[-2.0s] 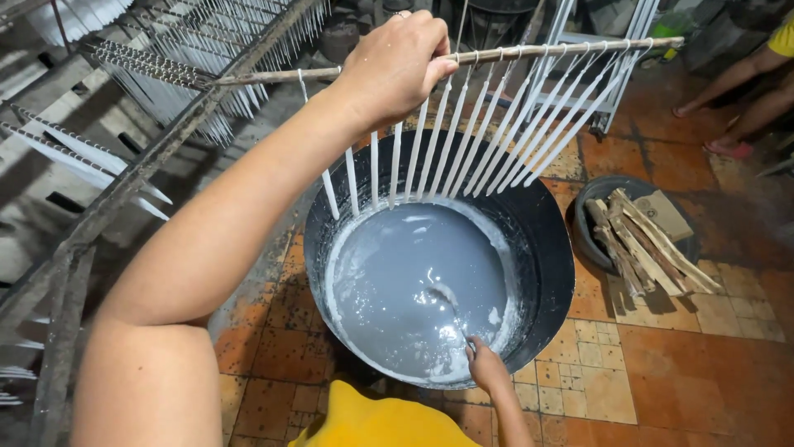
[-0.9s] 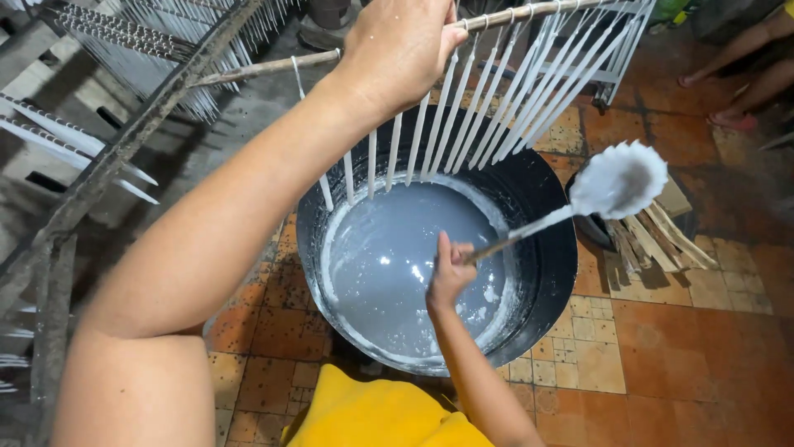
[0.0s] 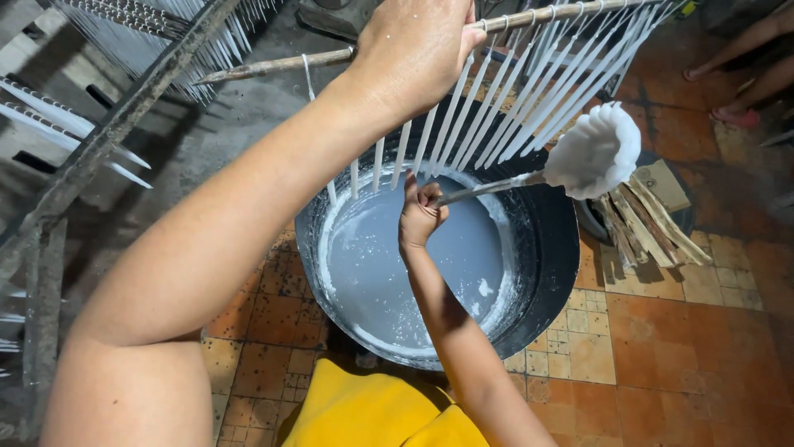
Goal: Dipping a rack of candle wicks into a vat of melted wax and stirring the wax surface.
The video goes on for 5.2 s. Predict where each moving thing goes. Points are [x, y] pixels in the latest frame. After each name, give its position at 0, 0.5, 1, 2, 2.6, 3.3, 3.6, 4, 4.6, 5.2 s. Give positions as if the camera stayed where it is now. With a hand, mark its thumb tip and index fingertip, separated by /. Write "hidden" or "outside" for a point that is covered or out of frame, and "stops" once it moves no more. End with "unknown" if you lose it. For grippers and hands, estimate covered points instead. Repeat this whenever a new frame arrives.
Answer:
wooden rod of hanging white candles: [453, 31] [461, 39] [440, 102] [416, 224] [422, 193] [438, 64] [428, 32] outside [400, 39] [406, 76]
wax-coated metal ladle: [550, 175] [570, 192] [624, 318] [500, 265] [495, 262] [503, 282] [504, 286] [492, 249] [453, 207] [404, 265]
left hand: [480, 31]/[458, 31] [477, 38]/[460, 37] [446, 106]/[432, 99] [416, 225]/[412, 224] [421, 195]/[417, 193] [445, 70]/[428, 70] [443, 39]/[423, 35] outside/[416, 10] [419, 37]/[405, 43] [406, 81]/[393, 87]
right hand: [411, 178]/[422, 196] [421, 175]/[424, 204] [470, 293]/[473, 317] [459, 318]/[472, 331] [459, 310]/[476, 327] [458, 332]/[470, 350] [458, 335]/[472, 353] [483, 284]/[476, 290] [453, 236]/[452, 229] [430, 282]/[422, 279]

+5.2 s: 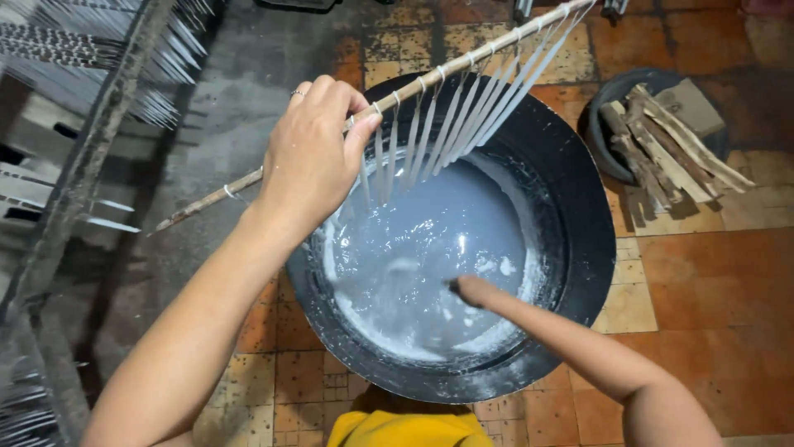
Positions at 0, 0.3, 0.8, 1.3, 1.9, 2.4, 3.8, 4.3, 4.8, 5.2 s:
wooden rod of hanging white candles: [372, 109] [394, 139] [423, 170] [429, 226] [431, 213] [439, 190] hidden hidden outside outside
wax-coated metal ladle: [419, 273] [466, 202] [483, 286] [474, 291] [476, 290] [481, 293] [472, 302] [466, 288] [440, 276] [430, 280]
left hand: [373, 116]/[358, 127] [390, 151]/[376, 150] [421, 174]/[413, 175] [429, 229]/[424, 227] [428, 217]/[423, 218] [437, 198]/[423, 197] unknown
right hand: [450, 289]/[441, 284] [486, 233]/[480, 225] [514, 313]/[506, 310] [508, 342]/[497, 346] [509, 345]/[495, 343] [494, 342]/[492, 342] [489, 344]/[489, 344] [490, 334]/[483, 336] [460, 323]/[460, 322] [448, 326]/[448, 326]

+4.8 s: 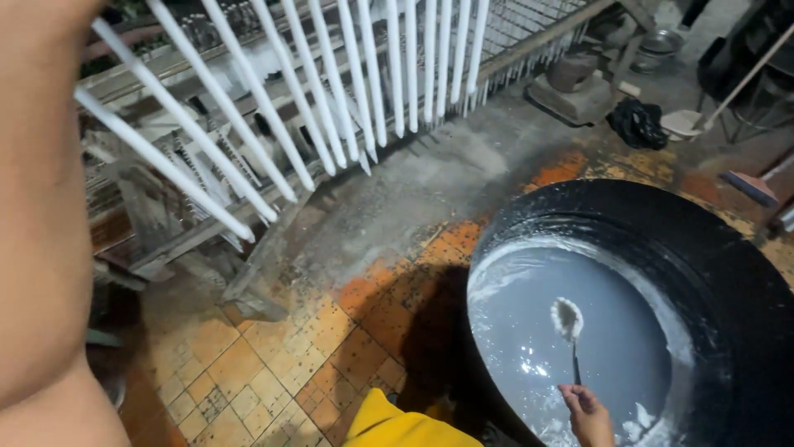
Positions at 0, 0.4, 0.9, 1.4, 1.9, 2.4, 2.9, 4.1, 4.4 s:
wooden rod of hanging white candles: [341, 81] [264, 102] [365, 124] [631, 181] [643, 266] [594, 292] [572, 309] [716, 229] [762, 185]
wax-coated metal ladle: [572, 339] [561, 335] [565, 356] [603, 370] [615, 378] [595, 376] [590, 376] [593, 380] [594, 380]
left hand: [187, 10]/[181, 16] [82, 60]/[78, 67] unknown
right hand: [563, 389]/[561, 390] [550, 382]/[549, 384] [555, 402]/[549, 405] [588, 425]/[585, 427] [595, 440]/[596, 433] [577, 424]/[579, 428] [573, 422]/[573, 426] [566, 425]/[569, 431] [569, 427]/[571, 433]

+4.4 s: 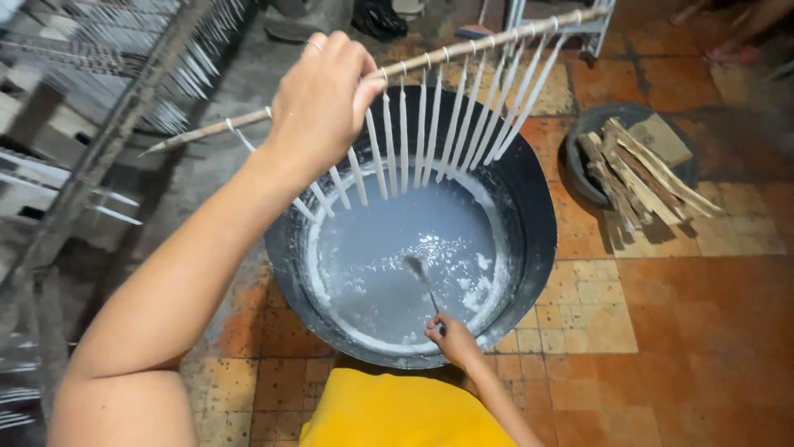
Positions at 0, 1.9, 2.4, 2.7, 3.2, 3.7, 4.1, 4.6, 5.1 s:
wooden rod of hanging white candles: [378, 75] hidden hidden hidden [378, 160] [399, 201] [398, 215] [397, 193] [384, 123]
wax-coated metal ladle: [424, 281] [392, 258] [401, 269] [415, 271] [430, 280] [436, 268] [436, 264] [435, 264] [439, 278]
right hand: [427, 330]/[431, 334] [405, 296]/[407, 297] [408, 310]/[409, 311] [421, 320]/[422, 324] [435, 327]/[436, 331] [436, 312]/[436, 314] [434, 307]/[433, 310] [436, 311]/[437, 314] [439, 323]/[440, 324]

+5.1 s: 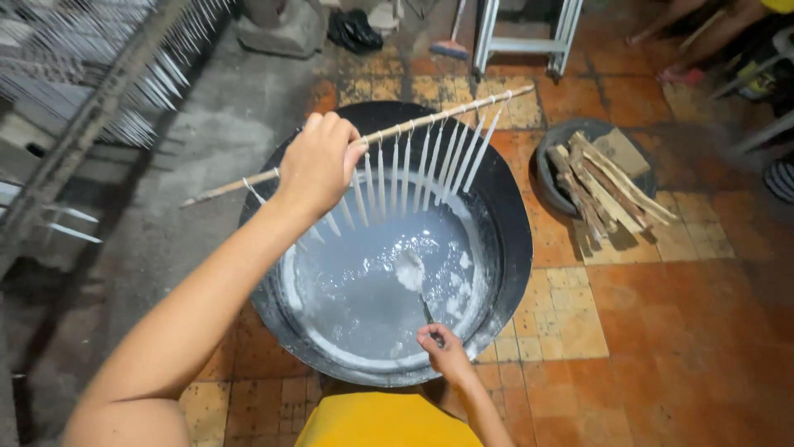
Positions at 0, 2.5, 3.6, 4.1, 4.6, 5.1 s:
wooden rod of hanging white candles: [363, 142] hidden outside outside outside outside
wax-coated metal ladle: [418, 291] [197, 242] [96, 136] [41, 124] [8, 121] [9, 133]
right hand: [419, 336]/[420, 337] [201, 266]/[211, 266] [119, 179]/[123, 184] [79, 180]/[84, 181] [49, 175]/[56, 177] [47, 181]/[54, 185]

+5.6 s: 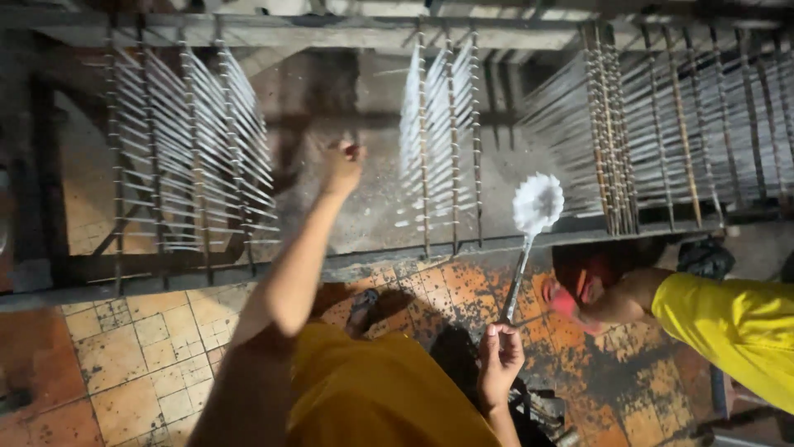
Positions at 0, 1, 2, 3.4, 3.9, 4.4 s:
wax-coated metal ladle: [528, 238] [357, 173] outside hidden hidden hidden
wooden rod of hanging white candles: [237, 149] [212, 143] [62, 372] hidden [413, 336] outside
left hand: [359, 149]/[356, 155] [231, 165]/[225, 158] [175, 332]/[184, 314] unknown
right hand: [494, 329]/[490, 334] [326, 281]/[362, 253] outside unknown

